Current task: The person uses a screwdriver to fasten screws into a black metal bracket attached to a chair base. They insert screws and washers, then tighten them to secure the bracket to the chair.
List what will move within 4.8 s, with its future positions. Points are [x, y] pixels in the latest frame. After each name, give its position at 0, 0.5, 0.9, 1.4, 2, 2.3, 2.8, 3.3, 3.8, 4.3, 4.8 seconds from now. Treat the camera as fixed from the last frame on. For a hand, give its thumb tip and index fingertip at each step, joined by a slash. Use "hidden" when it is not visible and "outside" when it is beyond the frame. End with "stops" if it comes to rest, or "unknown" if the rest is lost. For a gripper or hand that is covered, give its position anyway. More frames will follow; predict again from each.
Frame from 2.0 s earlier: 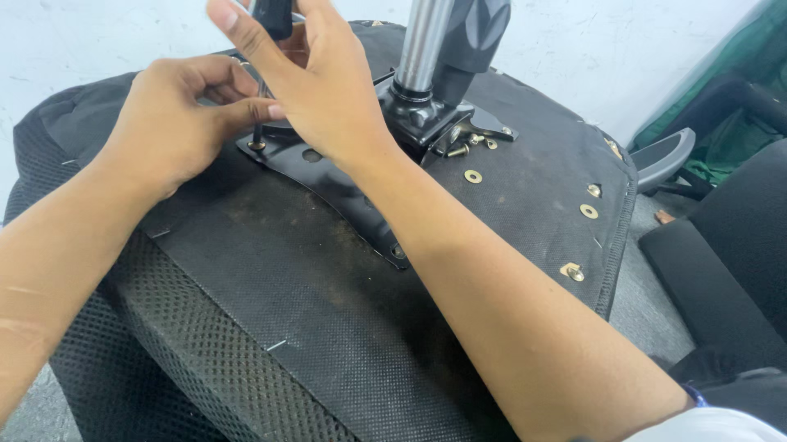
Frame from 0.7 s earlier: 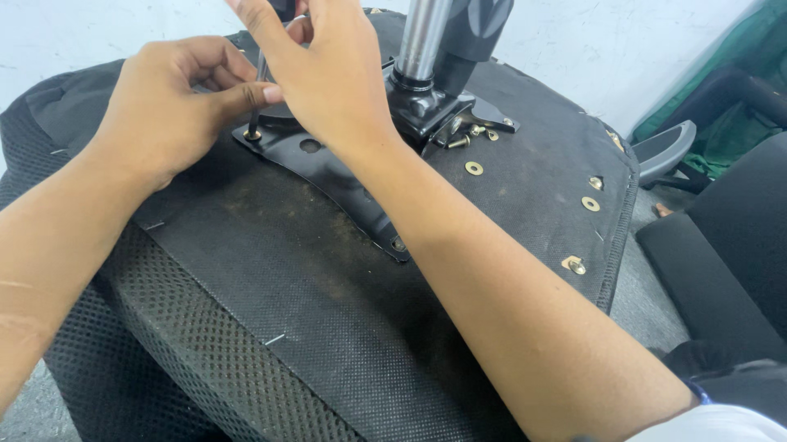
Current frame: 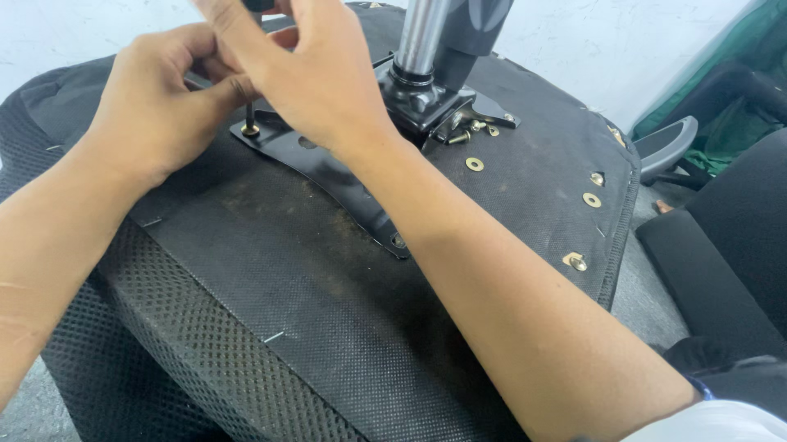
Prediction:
black-handled screwdriver: [257, 10] [247, 44] [253, 34] [245, 33] [248, 52] [245, 53] [246, 53] [249, 96] [245, 59] [248, 59] [246, 33]
left hand: [258, 81]/[243, 76] [260, 86]/[253, 78] [253, 73]/[247, 73] [255, 77]/[251, 71] [254, 68]/[248, 79] [258, 68]/[241, 75] [259, 83]/[248, 86] [253, 71]/[254, 72] [265, 75]/[260, 66] stops
right hand: outside/[238, 4] outside/[254, 19] outside/[252, 15] outside/[253, 3] outside/[263, 20] outside outside/[269, 7] outside/[246, 4] outside/[282, 10] outside/[259, 52] outside/[258, 13]

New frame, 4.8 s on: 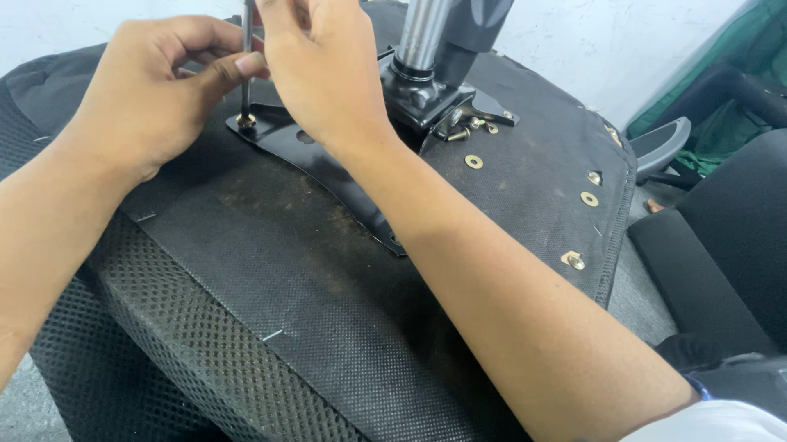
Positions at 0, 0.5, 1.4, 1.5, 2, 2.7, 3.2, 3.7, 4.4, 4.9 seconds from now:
black-handled screwdriver: [247, 27] [245, 52] [260, 48] [258, 47] [247, 37] [251, 44] [246, 48] [233, 53] [245, 95] [245, 89]
left hand: [253, 67]/[256, 57] [261, 70]/[244, 58] [261, 68]/[249, 70] [262, 70]/[252, 74] [261, 73]/[252, 81] [260, 74]/[251, 86] [263, 83]/[245, 81] [258, 79]/[230, 70] [250, 67]/[264, 61] [256, 68]/[254, 72]
right hand: outside/[259, 7] [234, 11]/[247, 1] outside/[269, 6] [223, 5]/[267, 20] outside/[254, 7] outside/[258, 14] outside/[269, 32] [225, 8]/[231, 20] [231, 13]/[252, 9] [238, 27]/[262, 22]

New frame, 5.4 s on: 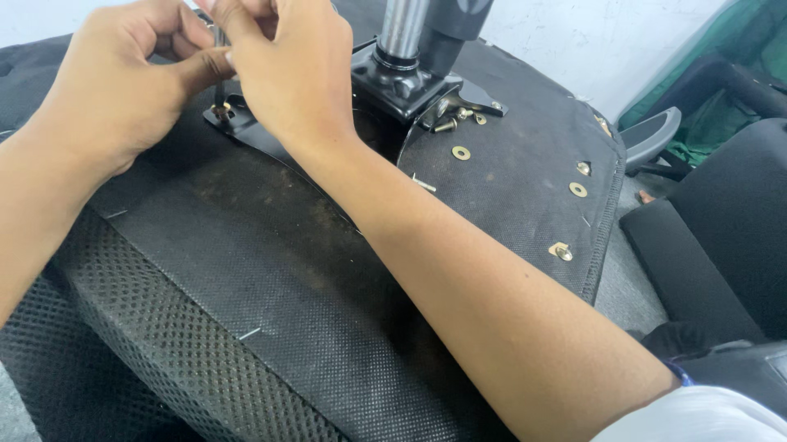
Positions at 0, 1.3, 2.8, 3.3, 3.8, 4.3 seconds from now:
black-handled screwdriver: [220, 37] [226, 39] [218, 34] [236, 24] [274, 32] [258, 33]
left hand: [233, 56]/[216, 63] [239, 64]/[227, 60] [239, 64]/[209, 68] [251, 81]/[230, 58] [258, 132]/[232, 76] [242, 123]/[217, 83]
right hand: outside/[232, 4] outside/[229, 5] outside/[242, 21] outside/[261, 12] outside outside/[262, 5]

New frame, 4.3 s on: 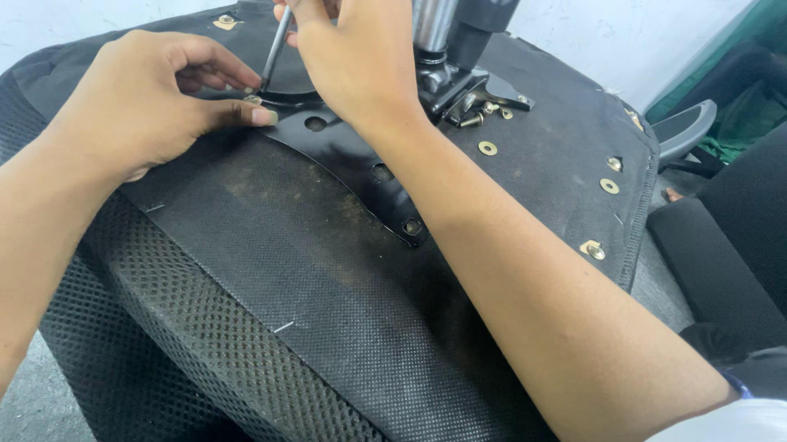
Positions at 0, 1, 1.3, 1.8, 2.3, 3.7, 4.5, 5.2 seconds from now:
black-handled screwdriver: [280, 32] [251, 32] [256, 37] [246, 47] [246, 43] [244, 57] [251, 53] [248, 44]
left hand: [264, 122]/[239, 82] [252, 77]/[255, 63] [256, 66]/[262, 63] [264, 87]/[245, 65] [234, 53]/[251, 39] [238, 84]/[254, 65] [256, 71]/[244, 53] [237, 68]/[256, 57]
right hand: outside/[284, 3] outside/[255, 2] outside/[264, 6] [232, 0]/outside [229, 5]/[238, 2] [229, 6]/[240, 29] [267, 34]/[273, 50] [265, 14]/[256, 38]

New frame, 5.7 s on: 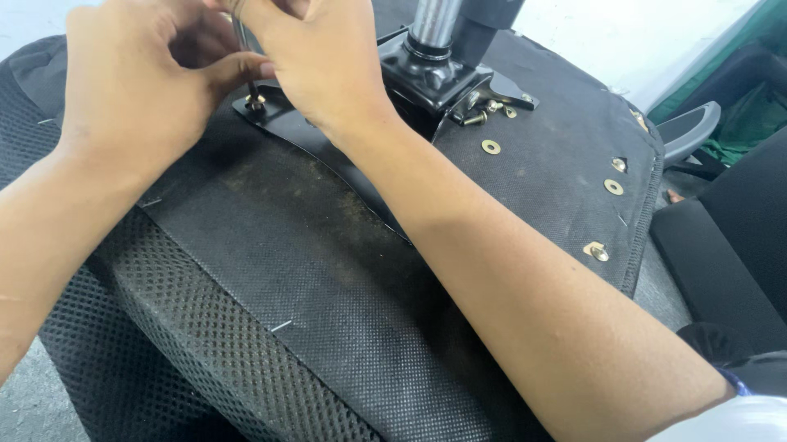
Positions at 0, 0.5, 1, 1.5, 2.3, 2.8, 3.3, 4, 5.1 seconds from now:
black-handled screwdriver: [240, 32] [234, 36] [248, 68] [242, 36] [243, 45] [233, 40] [231, 45] [237, 56] [238, 42]
left hand: [264, 69]/[234, 46] [233, 71]/[240, 52] [254, 66]/[242, 45] [258, 80]/[246, 62] [263, 72]/[250, 50] [233, 93]/[243, 74] [252, 76]/[215, 80] [230, 103]/[230, 69] [224, 72]/[243, 65]
right hand: outside outside/[243, 37] [221, 10]/[219, 23] [253, 5]/[251, 36] [244, 11]/[248, 31] [236, 1]/[247, 30] outside/[221, 15] [225, 4]/[227, 44] outside/[251, 29]

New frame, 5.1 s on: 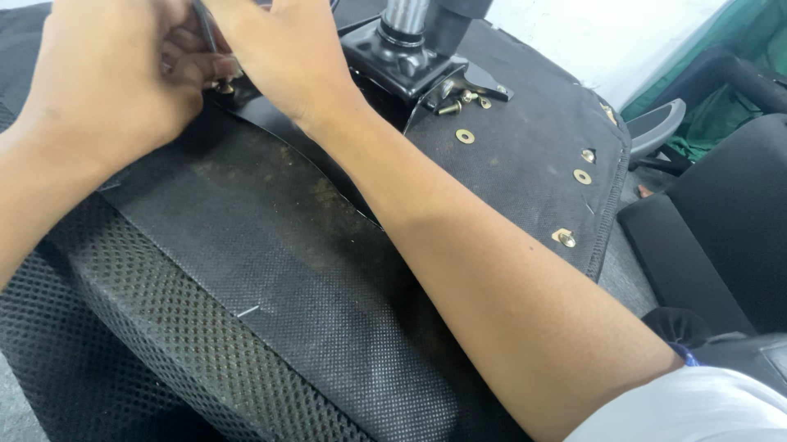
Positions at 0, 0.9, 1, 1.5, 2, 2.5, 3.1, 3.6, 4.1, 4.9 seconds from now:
black-handled screwdriver: [203, 22] [208, 26] [207, 22] [209, 25] [208, 32] outside outside outside outside outside
left hand: [188, 53]/[208, 45] [223, 68]/[214, 55] [220, 66]/[206, 53] [235, 52]/[205, 45] [207, 56]/[212, 56] [231, 59]/[219, 38] [218, 55]/[227, 51] [232, 69]/[218, 48] [221, 50]/[230, 38] [221, 63]/[237, 50]
right hand: outside/[218, 10] outside/[204, 5] outside outside/[231, 22] [201, 3]/[193, 7] [201, 13]/[202, 3] outside [219, 2]/outside outside [198, 12]/[207, 2]

